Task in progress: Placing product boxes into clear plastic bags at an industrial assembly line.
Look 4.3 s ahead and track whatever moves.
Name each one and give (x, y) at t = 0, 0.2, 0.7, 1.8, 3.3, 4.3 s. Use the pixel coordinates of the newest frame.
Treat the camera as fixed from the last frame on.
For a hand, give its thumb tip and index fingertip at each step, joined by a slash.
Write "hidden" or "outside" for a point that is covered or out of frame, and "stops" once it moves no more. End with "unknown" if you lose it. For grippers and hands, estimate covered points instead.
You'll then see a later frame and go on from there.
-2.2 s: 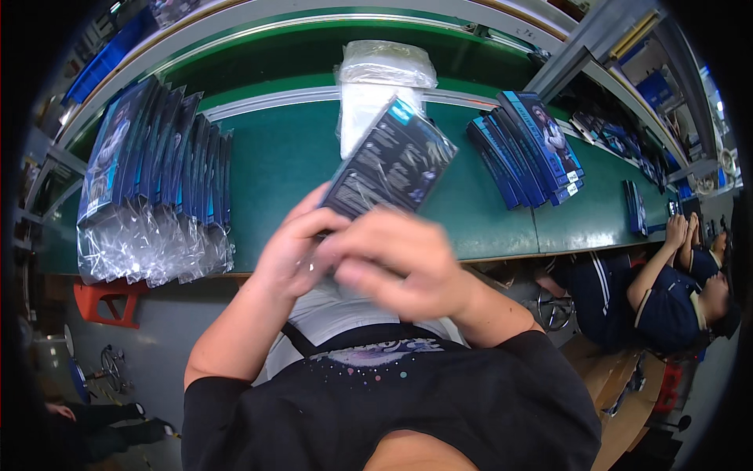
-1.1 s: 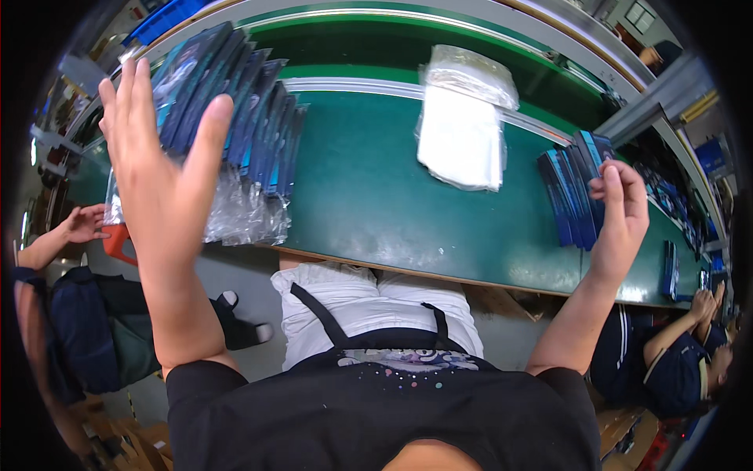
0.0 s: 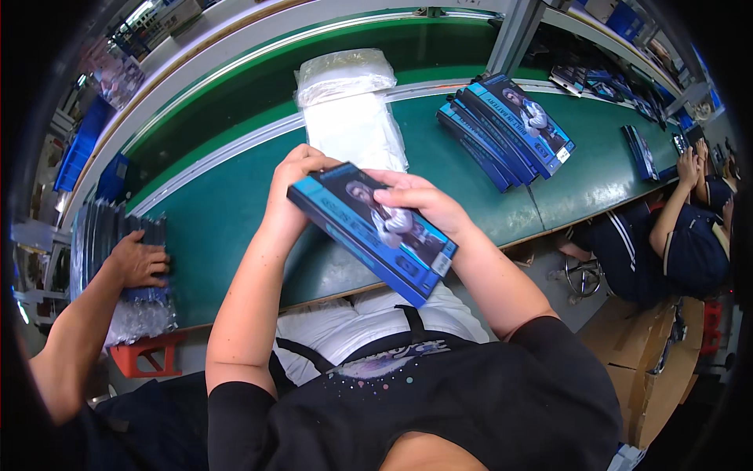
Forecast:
blue product box: (376, 230) (398, 230) (397, 230) (414, 229) (231, 224) (231, 224)
blue product box: (527, 120) (527, 120) (527, 120) (527, 120) (518, 108) (395, 231)
clear plastic bag: (351, 135) (356, 137) (357, 139) (419, 237) (228, 239) (228, 239)
left hand: (338, 175)/(341, 167) (331, 173)/(335, 169) (339, 201)/(357, 180) (308, 237)/(377, 245) (337, 203)/(344, 184) (325, 172)/(330, 165)
right hand: (385, 201)/(359, 185) (400, 202)/(377, 181) (399, 202)/(401, 180) (428, 233)/(410, 204) (495, 113)/(530, 76) (392, 189)/(377, 168)

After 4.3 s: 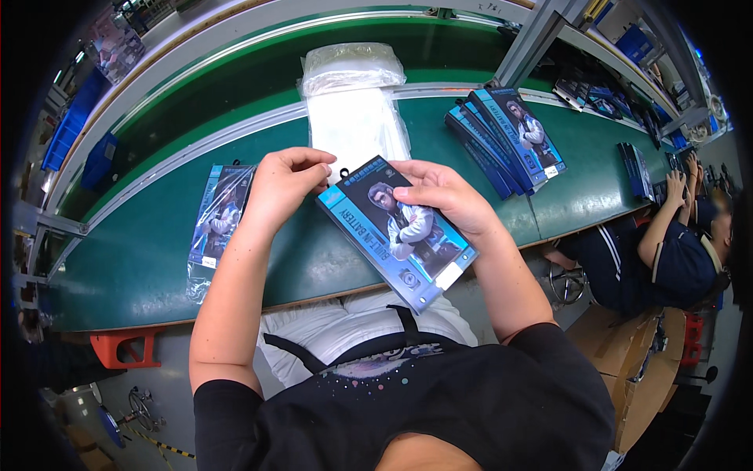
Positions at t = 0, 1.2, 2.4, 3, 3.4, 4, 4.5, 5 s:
blue product box: (398, 232) (349, 139) (266, 208) (219, 210) (206, 226) stops
blue product box: (526, 135) (526, 135) (526, 135) (526, 135) (512, 129) (503, 189) (402, 223) (386, 223)
clear plastic bag: (355, 132) (350, 158) (249, 244) (210, 250) stops
left hand: (325, 167)/(330, 160) (358, 192)/(385, 187) (225, 264)/(221, 197) (242, 208)/(193, 172) (239, 206)/(193, 175) (333, 173)/(349, 158) (329, 167)/(330, 159) (325, 180)/(340, 163)
right hand: (398, 189)/(380, 166) (398, 218)/(404, 131) (456, 129)/(445, 139) (522, 99)/(515, 104) (493, 128)/(525, 93) (510, 153)/(470, 152) (404, 189)/(376, 168) (394, 192)/(396, 164)

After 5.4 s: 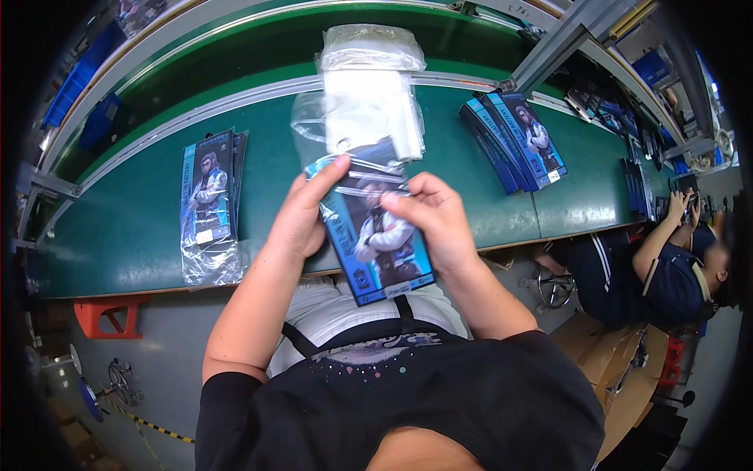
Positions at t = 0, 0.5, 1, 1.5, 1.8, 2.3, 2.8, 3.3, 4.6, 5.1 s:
blue product box: (371, 221) (412, 116) (388, 204) (290, 186) (308, 224) (215, 180) (214, 184) (130, 195) (197, 192) (197, 192)
blue product box: (532, 139) (532, 139) (532, 139) (532, 139) (532, 139) (532, 139) (532, 139) (532, 139) (516, 127) (451, 207)
clear plastic bag: (347, 153) (427, 143) (382, 213) (284, 197) (299, 232) (214, 191) (212, 204) (136, 217) (198, 209) (198, 209)
left hand: (340, 160)/(351, 154) (402, 220)/(423, 213) (341, 233)/(363, 194) (238, 253)/(250, 182) (232, 270)/(249, 201) (232, 217)/(216, 175) (249, 185)/(203, 142) (92, 202)/(136, 145) (328, 178)/(334, 151) (349, 155)/(357, 146)
right hand: (391, 196)/(405, 197) (476, 180)/(483, 136) (383, 234)/(374, 203) (433, 142)/(427, 147) (395, 159)/(382, 151) (530, 115)/(516, 111) (507, 146)/(538, 116) (511, 142)/(535, 117) (504, 141)/(533, 113) (467, 181)/(436, 165)

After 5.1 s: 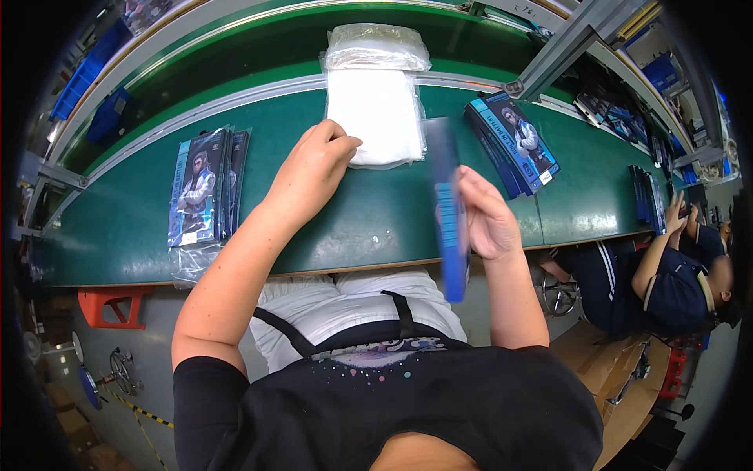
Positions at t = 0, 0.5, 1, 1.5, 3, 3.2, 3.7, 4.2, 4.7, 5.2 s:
blue product box: (447, 210) (407, 222) (394, 211) (348, 194) (195, 179) (193, 185) stops
blue product box: (521, 139) (521, 139) (521, 139) (521, 139) (521, 139) (521, 139) (539, 153) (393, 221) (401, 206) (390, 191)
clear plastic bag: (374, 118) (373, 113) (371, 112) (322, 156) (195, 185) (192, 204) stops
clear plastic bag: hidden hidden hidden hidden hidden hidden (373, 115) (374, 110) (373, 107) (376, 133)
left hand: (348, 154)/(357, 145) (334, 148)/(339, 143) (339, 171)/(355, 151) (321, 139)/(341, 140) (198, 222)/(190, 178) (220, 210)/(207, 167) (348, 158)/(366, 145) (349, 154)/(355, 143) (336, 151)/(345, 142) (342, 158)/(345, 140)
right hand: (467, 183)/(436, 166) (413, 188)/(392, 158) (406, 180)/(410, 167) (386, 251)/(393, 178) (518, 115)/(520, 114) (514, 126)/(550, 104) (570, 146)/(521, 123) (408, 189)/(381, 160) (411, 180)/(411, 146) (409, 174)/(424, 188)

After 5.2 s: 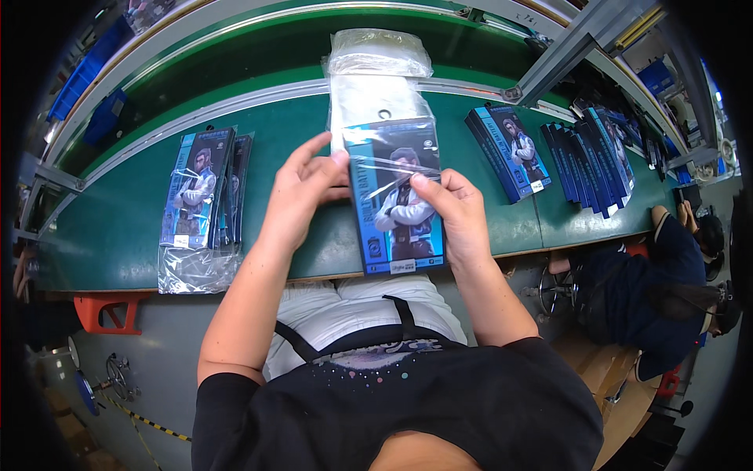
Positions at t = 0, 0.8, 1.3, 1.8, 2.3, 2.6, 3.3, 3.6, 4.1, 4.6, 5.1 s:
blue product box: (395, 197) (430, 255) (368, 232) (175, 168) (299, 244) (239, 221) (188, 188) stops
blue product box: (515, 151) (515, 151) (515, 151) (515, 151) (515, 151) (515, 151) (515, 151) (515, 151) (515, 151) (513, 151) (397, 251)
clear plastic bag: (382, 139) (434, 249) (353, 240) (176, 187) (292, 250) (231, 230) (188, 210) stops
left hand: (349, 164)/(351, 145) (399, 210)/(430, 213) (299, 259)/(325, 202) (147, 259)/(128, 185) (219, 288)/(250, 215) (170, 286)/(177, 202) (165, 174)/(160, 177) (174, 170)/(187, 175) (237, 209)/(229, 182) (357, 177)/(370, 166) (354, 175)/(359, 166)
right hand: (415, 180)/(429, 194) (465, 229)/(460, 207) (433, 179)/(427, 173) (448, 152)/(447, 170) (379, 223)/(390, 222) (425, 181)/(423, 204) (249, 199)/(271, 165) (191, 174)/(239, 148) (458, 134)/(496, 87) (524, 143)/(506, 119) (415, 215)/(391, 185)

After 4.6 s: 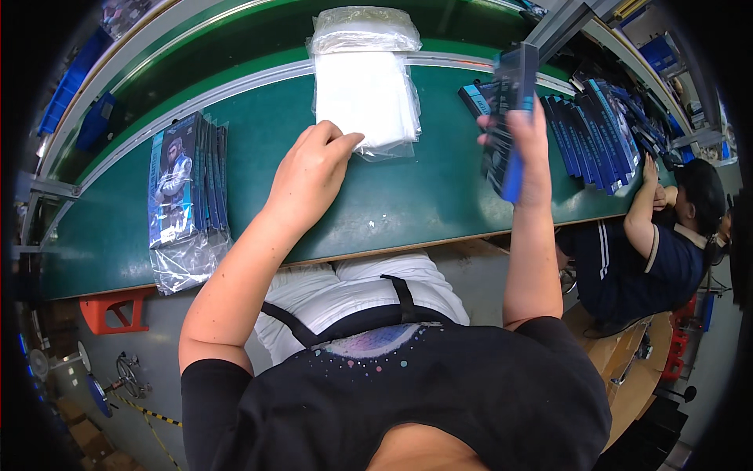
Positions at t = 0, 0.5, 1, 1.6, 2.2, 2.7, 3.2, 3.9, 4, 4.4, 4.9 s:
blue product box: (511, 124) (391, 231) (403, 207) (387, 204) (427, 88) (387, 181) (141, 153) (162, 176) stops
blue product box: (476, 100) (476, 100) (476, 100) (476, 100) (476, 100) (476, 100) (476, 100) (494, 130) (495, 146) (392, 205) (401, 196)
clear plastic bag: (365, 104) (364, 100) (365, 98) (369, 125) (441, 126) (377, 194) (145, 165) (165, 196) stops
left hand: (346, 156)/(359, 144) (343, 154)/(347, 145) (326, 154)/(334, 142) (331, 160)/(336, 144) (397, 201)/(422, 187) (331, 210)/(361, 162) (145, 225)/(127, 166) (339, 156)/(354, 139) (337, 145)/(355, 129) (339, 134)/(349, 122) (325, 135)/(334, 125)
right hand: (521, 115)/(501, 91) (407, 192)/(382, 162) (414, 179)/(414, 140) (408, 188)/(422, 191) (498, 164)/(507, 127) (453, 150)/(445, 127) (501, 101)/(524, 95) (522, 117)/(468, 116) (507, 134)/(467, 132) (408, 167)/(379, 141) (409, 164)/(401, 130)

